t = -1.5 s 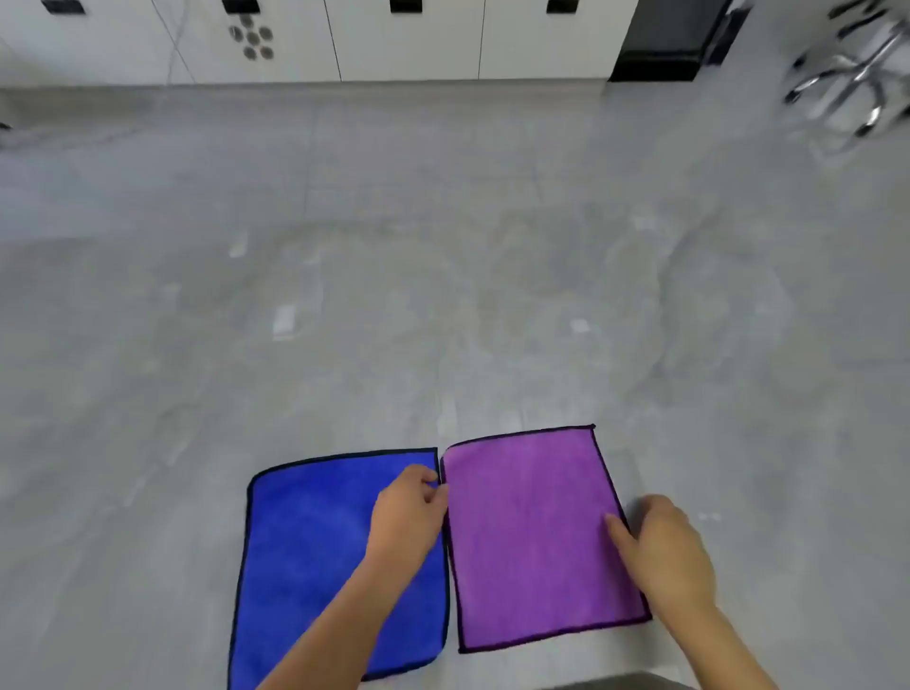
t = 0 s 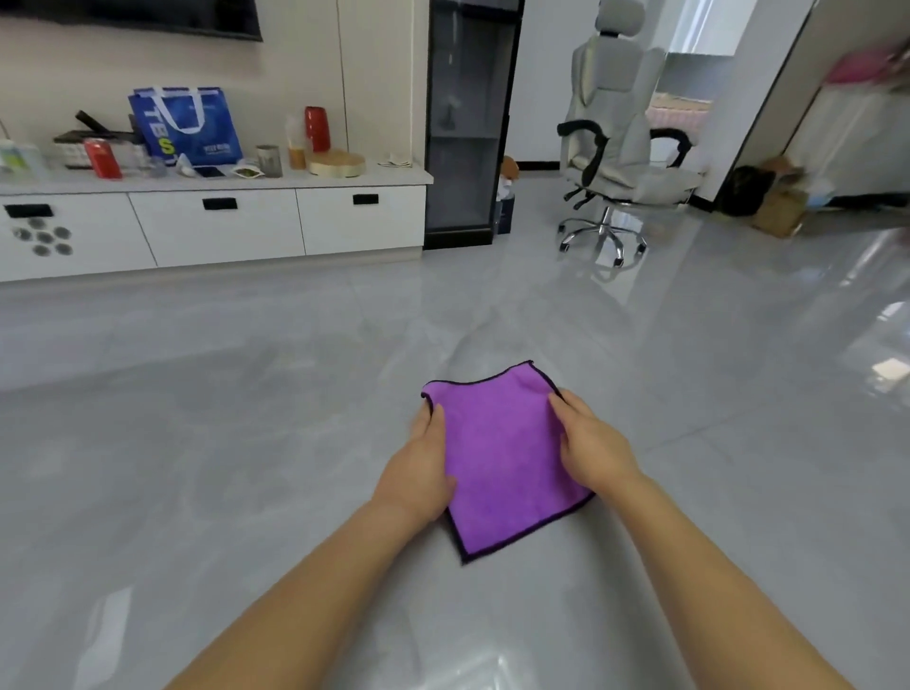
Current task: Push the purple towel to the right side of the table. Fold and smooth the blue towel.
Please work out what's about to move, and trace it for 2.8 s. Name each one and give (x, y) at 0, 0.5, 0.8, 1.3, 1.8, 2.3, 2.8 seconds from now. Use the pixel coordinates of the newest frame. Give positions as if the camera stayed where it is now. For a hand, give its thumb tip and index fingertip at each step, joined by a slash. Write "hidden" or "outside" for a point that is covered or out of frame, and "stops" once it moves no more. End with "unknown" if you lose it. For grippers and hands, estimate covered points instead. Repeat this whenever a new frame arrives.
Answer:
left hand: (448, 472)/(437, 396) (429, 541)/(391, 488) outside outside outside unknown
right hand: (571, 434)/(552, 393) (527, 457)/(545, 421) outside/(294, 644) outside outside outside outside

